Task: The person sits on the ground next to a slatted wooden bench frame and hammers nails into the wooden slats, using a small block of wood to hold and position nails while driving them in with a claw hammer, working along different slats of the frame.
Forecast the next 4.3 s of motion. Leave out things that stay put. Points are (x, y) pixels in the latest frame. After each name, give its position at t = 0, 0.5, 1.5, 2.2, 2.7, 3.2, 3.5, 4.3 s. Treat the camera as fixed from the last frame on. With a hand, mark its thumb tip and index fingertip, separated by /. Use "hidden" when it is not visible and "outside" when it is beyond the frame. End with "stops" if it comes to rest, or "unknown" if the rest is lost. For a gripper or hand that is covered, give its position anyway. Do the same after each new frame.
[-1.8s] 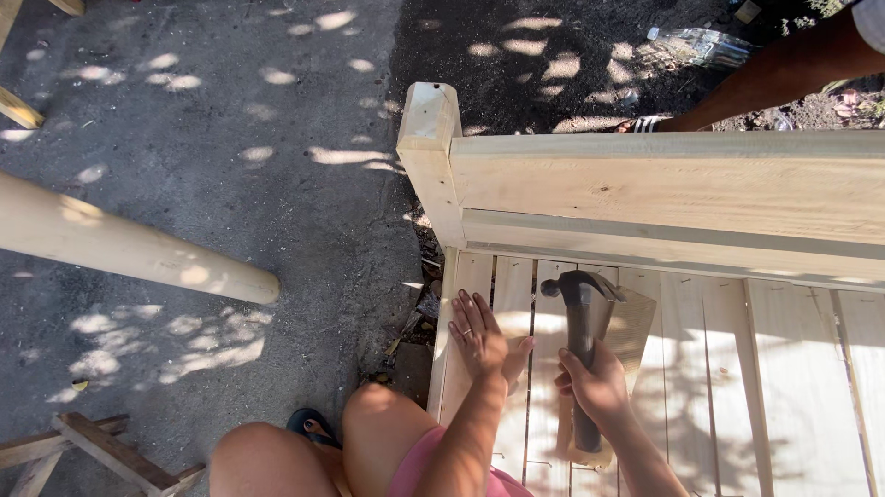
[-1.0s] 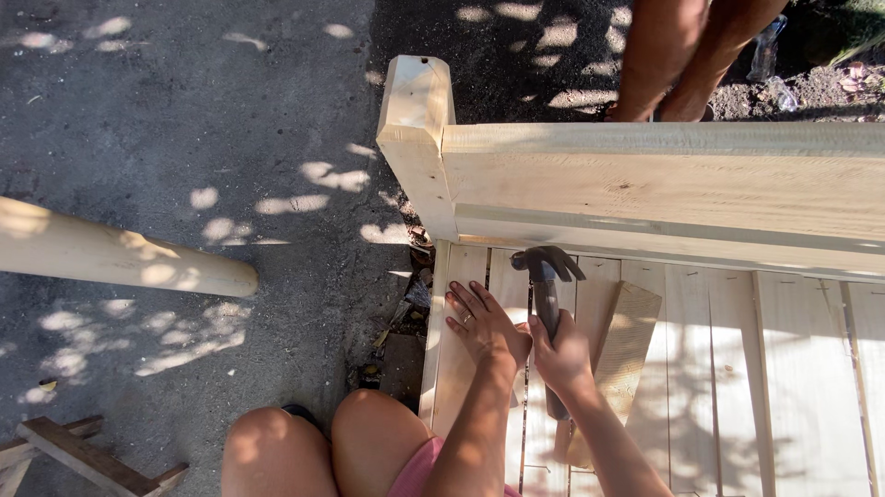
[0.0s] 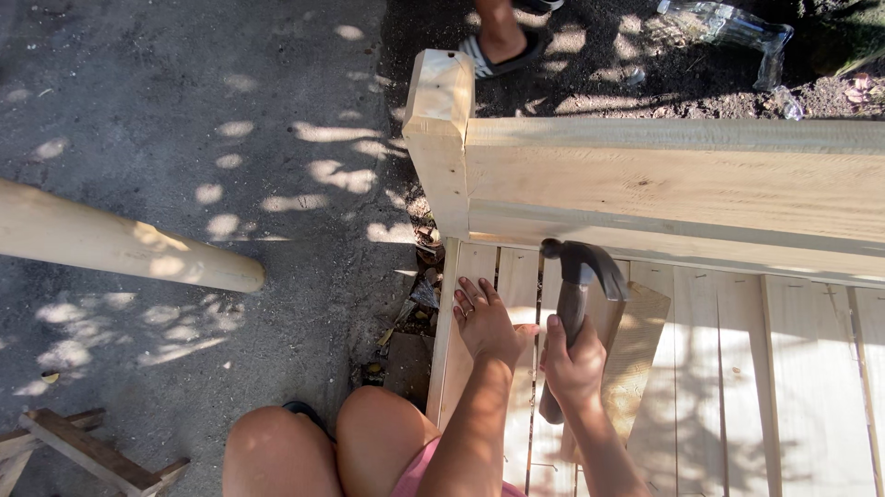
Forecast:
claw hammer: (571, 306) (541, 306) (551, 290) (545, 285) (708, 373) (687, 358) (693, 352) (778, 401)
small wooden block: (626, 370) (626, 370) (626, 370) (626, 370) (628, 359) (619, 303) (578, 267) (661, 311)
left hand: (533, 329)/(477, 280) (509, 329)/(478, 275) (500, 336)/(485, 276) (488, 326)/(475, 290) (653, 402)/(608, 336) (602, 329)/(594, 287) (595, 286)/(579, 263) (622, 309)/(618, 277)
right hand: (549, 312)/(550, 325) (528, 313)/(545, 325) (541, 300)/(558, 308) (534, 295)/(552, 304) (690, 378)/(683, 393) (666, 367)/(663, 379) (674, 363)/(670, 374) (765, 424)/(743, 426)

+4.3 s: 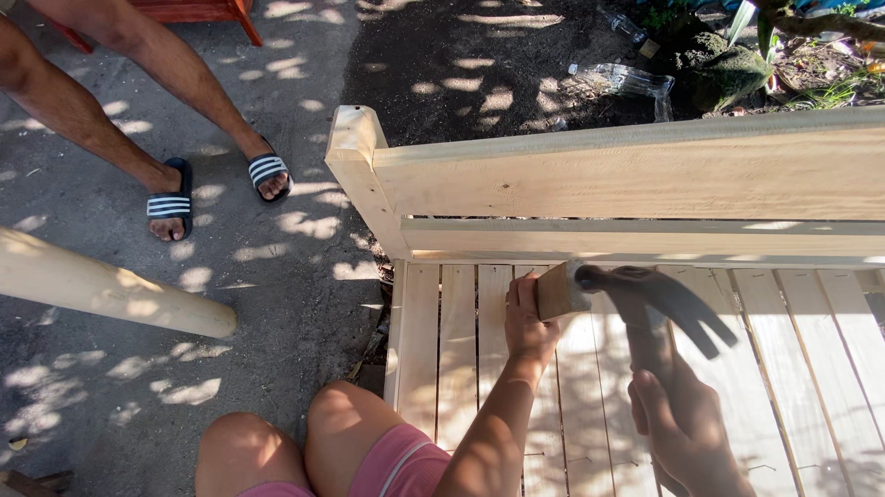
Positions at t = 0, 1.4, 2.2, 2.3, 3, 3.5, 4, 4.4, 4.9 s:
claw hammer: (654, 352) (582, 397) (510, 333) (513, 323) (521, 318) (526, 327) (521, 328) (516, 323) (513, 326)
small wooden block: (557, 291) (538, 298) stops
left hand: (547, 306)/(537, 277) (500, 322)/(503, 277) (494, 352)/(491, 319) (495, 344)/(492, 321) (486, 355)/(499, 321) (488, 350)/(499, 321) (455, 347)/(459, 313) (458, 372)/(446, 320) (455, 373)/(443, 321)
right hand: (645, 372)/(635, 380) (568, 422)/(582, 423) (495, 342)/(510, 347) (496, 333)/(512, 334) (506, 326)/(523, 328) (510, 336)/(525, 344) (506, 339)/(521, 343) (501, 336)/(519, 340) (498, 337)/(515, 342)

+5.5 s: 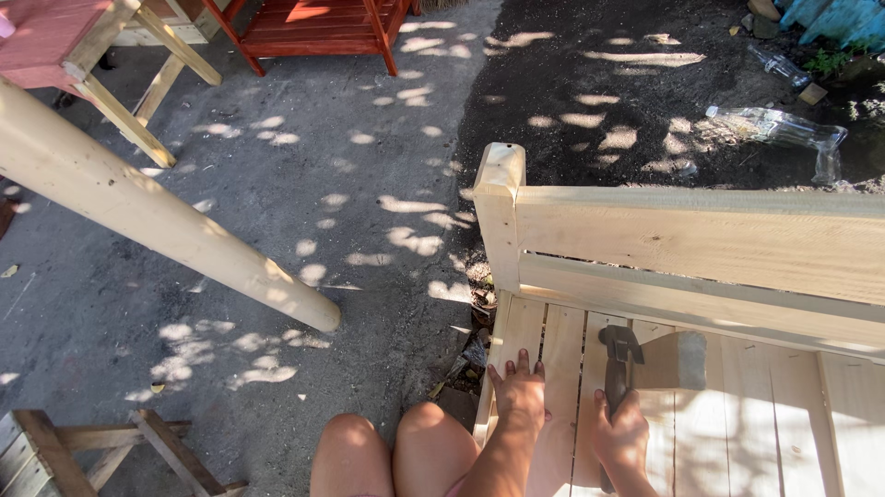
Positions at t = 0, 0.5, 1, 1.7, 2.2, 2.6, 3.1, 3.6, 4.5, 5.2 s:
claw hammer: (617, 385) (618, 387) (620, 380) (618, 373) (620, 370) (643, 328) (636, 363) (633, 365) (654, 468) (746, 482)
small wooden block: (669, 362) (669, 362) (669, 362) (669, 362) (669, 362) (669, 362) (685, 372) (689, 373) (659, 305) (627, 360)
left hand: (545, 418)/(538, 360) (543, 422)/(538, 365) (564, 413)/(594, 373) (555, 414)/(564, 343) (558, 426)/(559, 345) (658, 364)/(666, 337) (782, 438)/(735, 352) (769, 427)/(744, 340) (690, 344)/(649, 281) (638, 373)/(615, 330)
right hand: (598, 392)/(617, 405) (601, 393)/(607, 409) (601, 388)/(606, 398) (606, 381)/(628, 381) (606, 377)/(627, 381) (615, 369)/(614, 389) (628, 369)/(631, 393) (622, 362)/(629, 386) outside/(657, 485) outside/(722, 496)

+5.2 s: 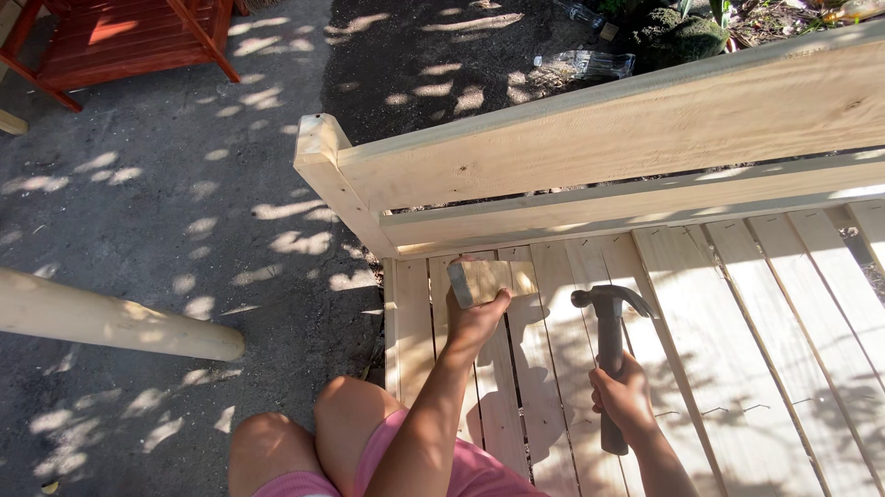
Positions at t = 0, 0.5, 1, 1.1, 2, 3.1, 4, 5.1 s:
claw hammer: (610, 348) (636, 295) (594, 322) (592, 346) (596, 380) (693, 367) (602, 403) (575, 411)
small wooden block: (491, 282) (512, 251) (473, 288) (471, 287) (474, 279) (603, 291) (479, 312) (469, 316)
left hand: (506, 290)/(479, 261) (537, 263)/(504, 228) (486, 297)/(474, 280) (487, 298)/(480, 287) (504, 300)/(491, 279) (614, 314)/(594, 269) (510, 329)/(487, 300) (460, 321)/(458, 317)
right hand: (592, 371)/(597, 366) (633, 312)/(631, 327) (589, 327)/(598, 347) (585, 353)/(593, 372) (588, 382)/(587, 401) (675, 378)/(682, 405) (577, 403)/(582, 417) (554, 420)/(559, 427)

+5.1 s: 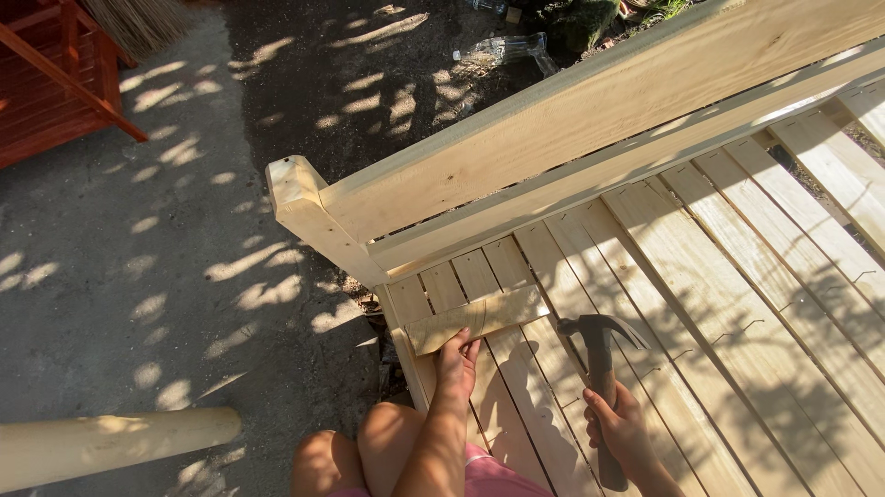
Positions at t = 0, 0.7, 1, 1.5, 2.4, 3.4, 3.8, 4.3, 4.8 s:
claw hammer: (600, 378) (570, 313) (575, 311) (546, 271) (527, 274) (544, 267) (549, 268) (544, 261) (566, 306)
left hand: (464, 326)/(460, 322) (464, 318)/(464, 328) (463, 317)/(461, 334) (462, 317)/(459, 328) (464, 318)/(460, 328) (465, 313)/(461, 324) (465, 313)/(462, 320) (465, 312)/(460, 317) (455, 308)/(457, 316)
right hand: (584, 392)/(590, 398) (556, 324)/(565, 332) (562, 324)/(571, 331) (542, 284)/(554, 293) (523, 283)/(536, 287) (537, 280)/(550, 293) (544, 278)/(552, 293) (541, 276)/(551, 292) (562, 309)/(566, 330)

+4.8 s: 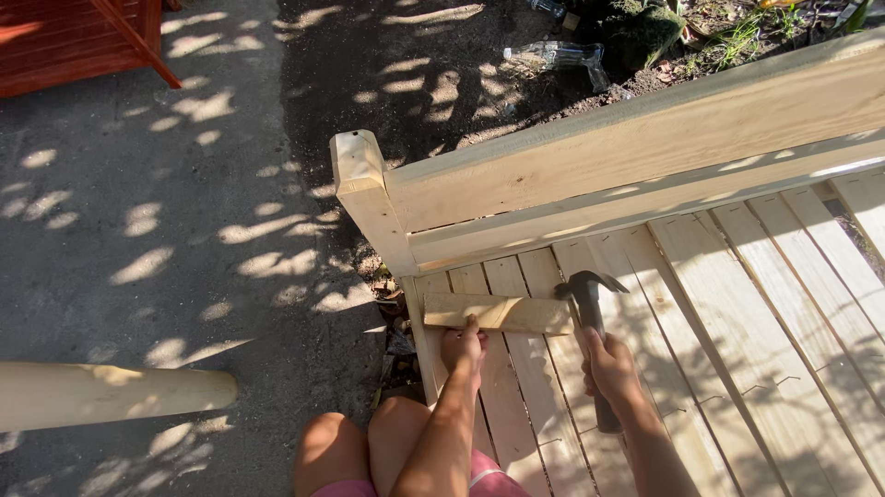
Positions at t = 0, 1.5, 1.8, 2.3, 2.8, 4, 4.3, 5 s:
claw hammer: (593, 329) (778, 404) (738, 371) (726, 361) (679, 358) (652, 359) (631, 356) (621, 323)
small wooden block: (498, 313) (629, 304) (600, 293) (570, 308) (537, 314) (537, 319) (598, 314) (572, 328)
left hand: (477, 312)/(476, 320) (636, 309)/(602, 281) (618, 302)/(582, 277) (596, 317)/(571, 290) (564, 323)/(543, 290) (562, 328)/(540, 299) (612, 309)/(592, 290) (594, 328)/(571, 300)
right hand: (589, 332)/(589, 353) (771, 419)/(755, 382) (738, 390)/(744, 408) (726, 385)/(730, 392) (675, 376)/(701, 377) (651, 360)/(647, 383) (623, 360)/(630, 384) (620, 331)/(624, 351)

